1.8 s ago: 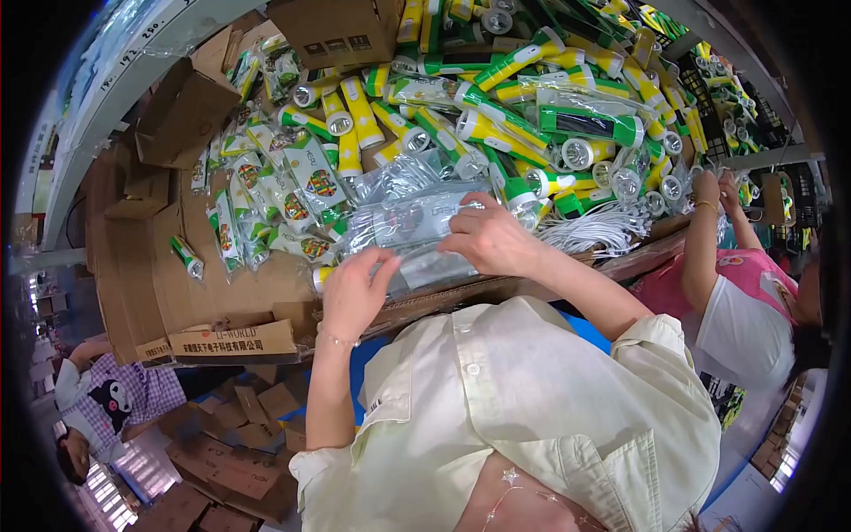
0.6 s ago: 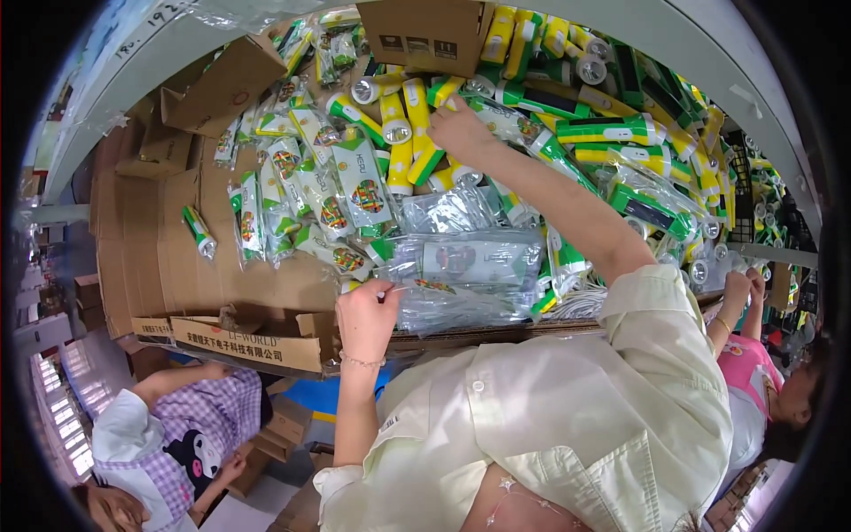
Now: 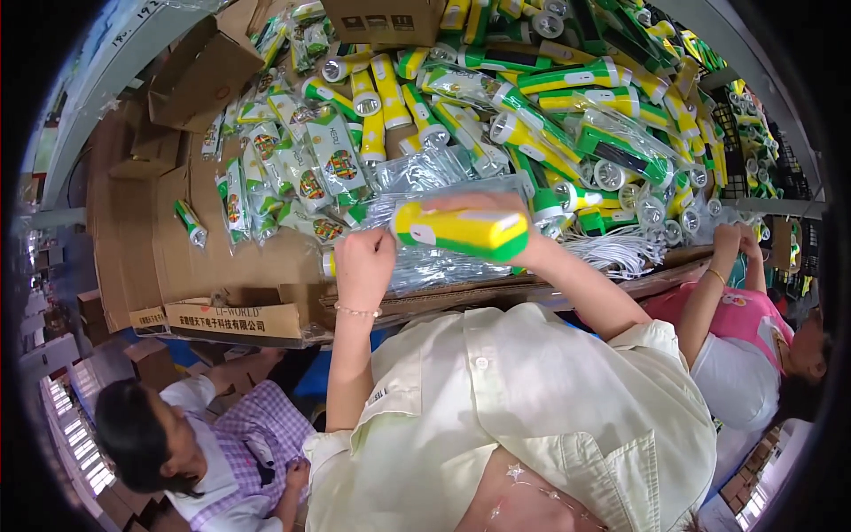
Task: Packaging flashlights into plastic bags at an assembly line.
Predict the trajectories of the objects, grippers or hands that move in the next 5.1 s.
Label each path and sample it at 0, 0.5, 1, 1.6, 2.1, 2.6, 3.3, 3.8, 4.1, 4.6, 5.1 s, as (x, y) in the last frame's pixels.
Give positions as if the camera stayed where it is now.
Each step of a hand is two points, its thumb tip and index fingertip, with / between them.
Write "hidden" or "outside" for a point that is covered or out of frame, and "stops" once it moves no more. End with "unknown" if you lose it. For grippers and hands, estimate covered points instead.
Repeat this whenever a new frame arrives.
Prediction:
green and yellow flashlight: (461, 229) (426, 222) (431, 240) (436, 238) (421, 238) (424, 244) (348, 225) (202, 147) (223, 158) stops
clear printed plastic bag: (445, 202) (421, 216) (429, 230) (435, 227) (428, 225) (426, 225) (353, 222) (198, 150) (223, 158) stops
short white cable: hidden hidden hidden hidden (367, 249) (414, 225) hidden hidden hidden hidden hidden
left hand: (388, 228)/(379, 246) (373, 234)/(379, 237) (375, 231)/(378, 229) (387, 225)/(387, 233) (390, 221)/(390, 235) (385, 242)/(389, 232) (267, 224)/(270, 229) (164, 162)/(156, 168) (382, 175)/(383, 157) (434, 227)/(432, 218) (417, 249)/(411, 243)
right hand: (447, 246)/(435, 205) (459, 234)/(447, 209) (585, 239)/(587, 236) (619, 224)/(621, 223) (428, 232)/(421, 225) (452, 231)/(456, 221) (432, 204)/(436, 201) (445, 210)/(448, 194) (447, 203)/(449, 193) (449, 225)/(450, 218) (471, 252)/(460, 251)

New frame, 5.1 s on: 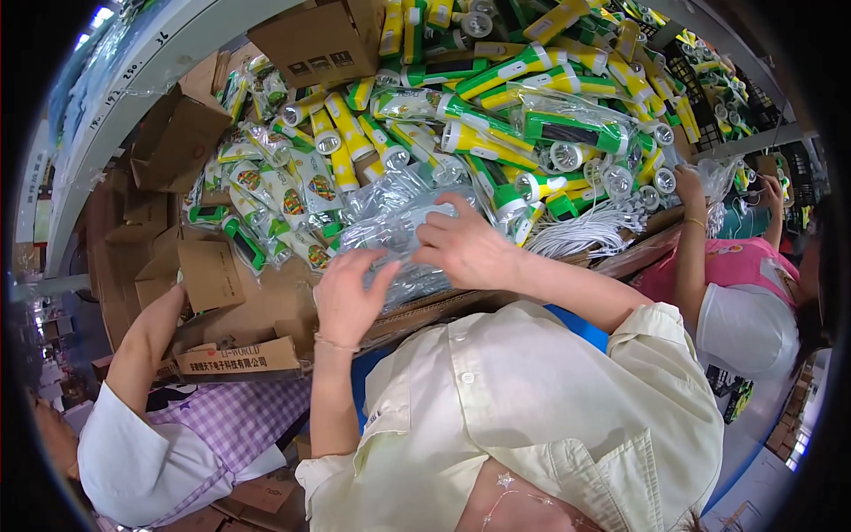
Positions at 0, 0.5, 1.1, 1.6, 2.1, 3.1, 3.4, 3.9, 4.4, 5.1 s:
green and yellow flashlight: (505, 72) (505, 72) (456, 82) (399, 256) (413, 242) (409, 256) (417, 253) (383, 264) (195, 237) (217, 237)
clear printed plastic bag: (406, 229) (404, 231) (411, 229) (406, 231) (419, 233) (409, 239) (411, 236) (391, 243) (193, 240) (217, 241)
short white cable: hidden hidden hidden hidden hidden (361, 254) (410, 233) hidden hidden hidden
left hand: (390, 268)/(385, 263) (349, 269)/(337, 272) (358, 252)/(352, 261) (375, 254)/(380, 260) (363, 248)/(360, 250) (381, 238)/(376, 246) (381, 243)/(378, 248) (362, 264)/(364, 261) (164, 259)/(164, 258) (399, 227)/(394, 214)
right hand: (441, 261)/(429, 262) (466, 113)/(459, 111) (474, 95)/(489, 78) (424, 261)/(389, 238) (467, 242)/(473, 238) (404, 249)/(399, 238) (475, 246)/(474, 244) (386, 262)/(391, 250) (437, 208)/(440, 200) (412, 219)/(417, 213)

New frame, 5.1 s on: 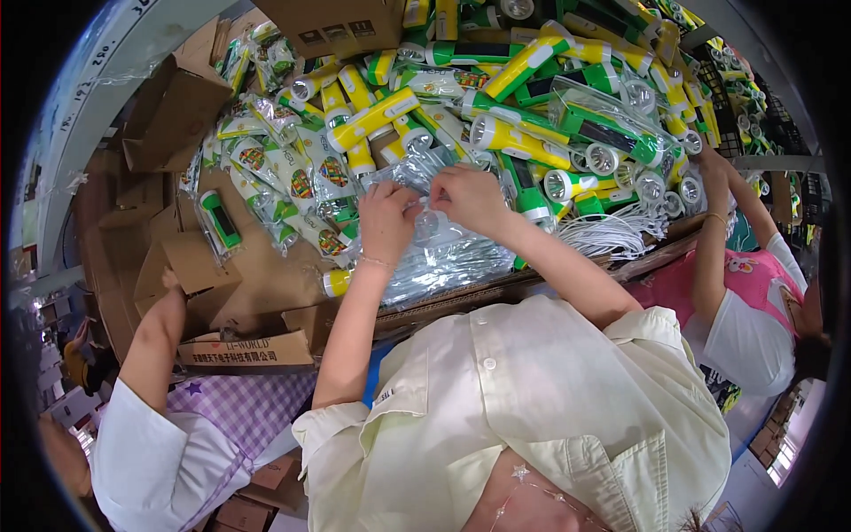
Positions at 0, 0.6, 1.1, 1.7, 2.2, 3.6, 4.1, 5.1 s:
green and yellow flashlight: (527, 64) (527, 64) (527, 64) (510, 71) (439, 244) (413, 241) (427, 242) (204, 213)
clear printed plastic bag: (432, 226) (445, 226) (430, 218) (431, 221) (438, 204) (429, 218) (424, 226) (201, 214)
short white cable: hidden hidden hidden hidden hidden (376, 286) (407, 226) hidden
left hand: (419, 212)/(415, 198) (425, 238)/(420, 235) (425, 258)/(417, 246) (372, 236)/(361, 249) (390, 229)/(389, 226) (392, 230)/(391, 239) (397, 252)/(401, 238) (171, 243)/(178, 242)
right hand: (434, 205)/(439, 198) (447, 237)/(445, 235) (469, 256)/(457, 250) (537, 73)/(526, 56) (449, 247)/(422, 219) (440, 247)/(432, 244) (441, 238)/(437, 228) (426, 156)/(433, 144)

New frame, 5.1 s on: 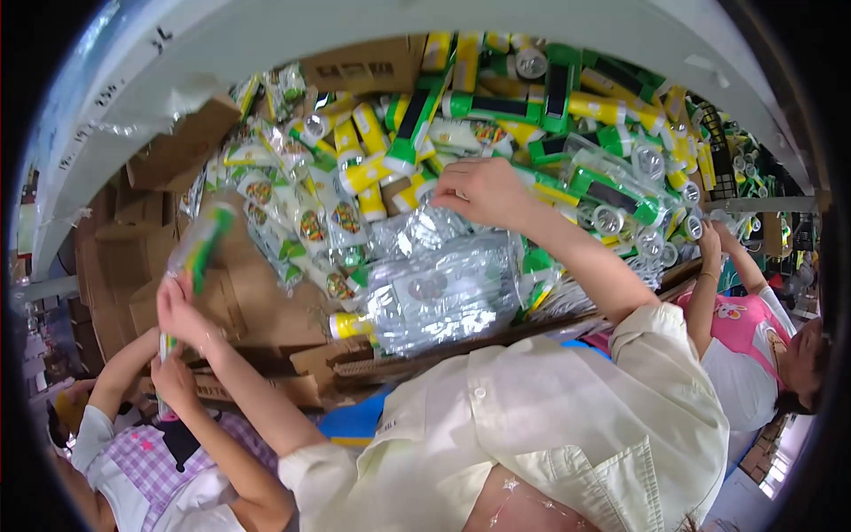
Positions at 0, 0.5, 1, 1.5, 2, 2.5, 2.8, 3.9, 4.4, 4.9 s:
green and yellow flashlight: (415, 122) (415, 122) (415, 122) (415, 122) (415, 122) (407, 122) (437, 130) (455, 307) stops
clear printed plastic bag: (436, 286) (432, 285) (443, 281) (437, 282) (423, 275) (427, 302) (436, 300) (450, 288) (448, 289) (439, 280)
short white cable: hidden hidden hidden hidden hidden hidden hidden hidden (596, 259) (434, 277)
left hand: (170, 277)/(177, 275) (358, 251)/(355, 233) (426, 290)/(422, 286) (415, 309)/(405, 301) (387, 308)/(381, 302) (358, 306)/(353, 301) (380, 311)/(370, 312) (400, 301)/(395, 299) (407, 295)/(399, 299) (412, 298)/(406, 302)
right hand: (438, 210)/(446, 198) (443, 262)/(446, 256) (450, 287)/(450, 283) (461, 306)/(445, 304) (466, 299)/(453, 296) (400, 133)/(429, 137) (434, 141)/(438, 131) (563, 270)/(568, 267) (593, 276)/(592, 263) (499, 283)/(495, 278)

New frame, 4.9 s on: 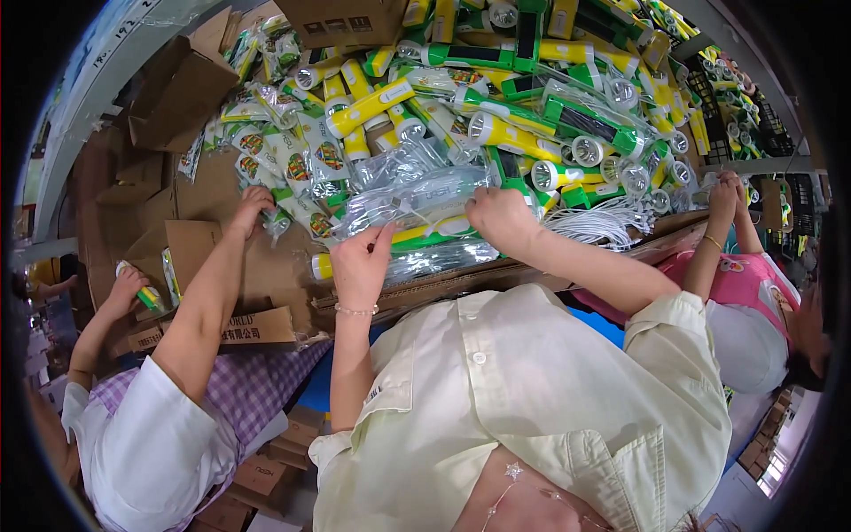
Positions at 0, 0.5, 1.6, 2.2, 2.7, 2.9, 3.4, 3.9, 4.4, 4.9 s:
green and yellow flashlight: (428, 234) (431, 236) (416, 250) (354, 218) (198, 191) (194, 197) (194, 197) (194, 197) hidden hidden
clear printed plastic bag: (419, 210) (420, 210) (409, 224) (358, 216) (198, 191) (194, 197) (194, 197) (194, 197) hidden hidden
clear printed plastic bag: hidden hidden hidden hidden (413, 212) (415, 216) (419, 205) (427, 206) (429, 206) (414, 201)
left hand: (391, 225)/(387, 233) (397, 231)/(394, 232) (376, 246)/(377, 244) (266, 228)/(271, 232) (203, 192)/(198, 195) (350, 186)/(349, 172) (400, 210)/(395, 195) (414, 217)/(402, 195) (417, 235)/(411, 229) (416, 231)/(409, 229)
right hand: (482, 219)/(477, 214) (462, 232)/(452, 228) (397, 238)/(396, 226) (434, 184)/(437, 176) (421, 195)/(422, 181) (421, 197)/(423, 185) (416, 195)/(420, 188) (443, 203)/(445, 199) (450, 226)/(446, 225) (452, 217)/(442, 211)

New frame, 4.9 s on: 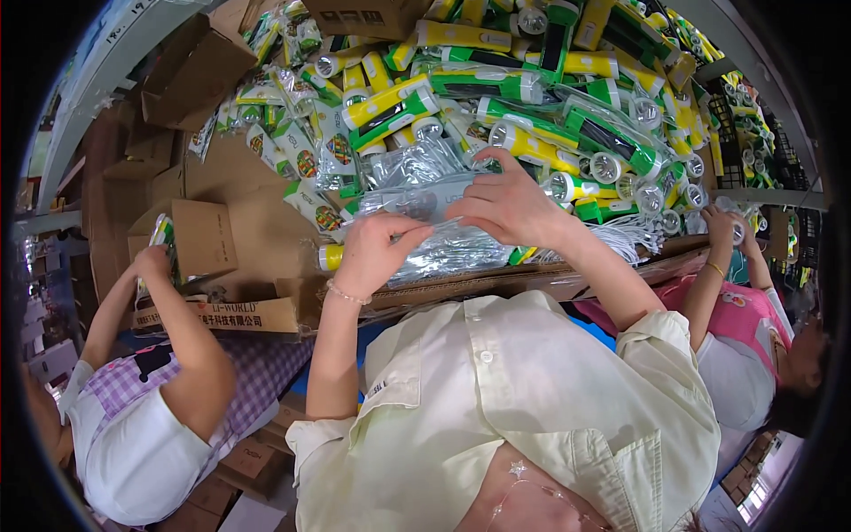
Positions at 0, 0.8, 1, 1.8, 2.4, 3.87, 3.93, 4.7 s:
green and yellow flashlight: (394, 120) (394, 120) (394, 120) (394, 120) (397, 148) (448, 227) (446, 228) (417, 226)
clear printed plastic bag: (428, 202) (429, 205) (431, 206) (427, 203) (433, 225) (448, 213) (446, 214) (430, 209)
left hand: (427, 233)/(421, 230) (448, 246)/(450, 248) (449, 252)/(450, 251) (370, 240)/(365, 234) (373, 230)/(368, 240) (396, 211)/(393, 220) (393, 212)/(391, 224) (405, 205)/(403, 217)
right hand: (465, 222)/(456, 216) (464, 246)/(441, 231) (465, 249)/(444, 235) (502, 229)/(498, 229) (404, 150)/(414, 133) (508, 225)/(509, 221) (562, 223)/(562, 222) (443, 230)/(436, 226)

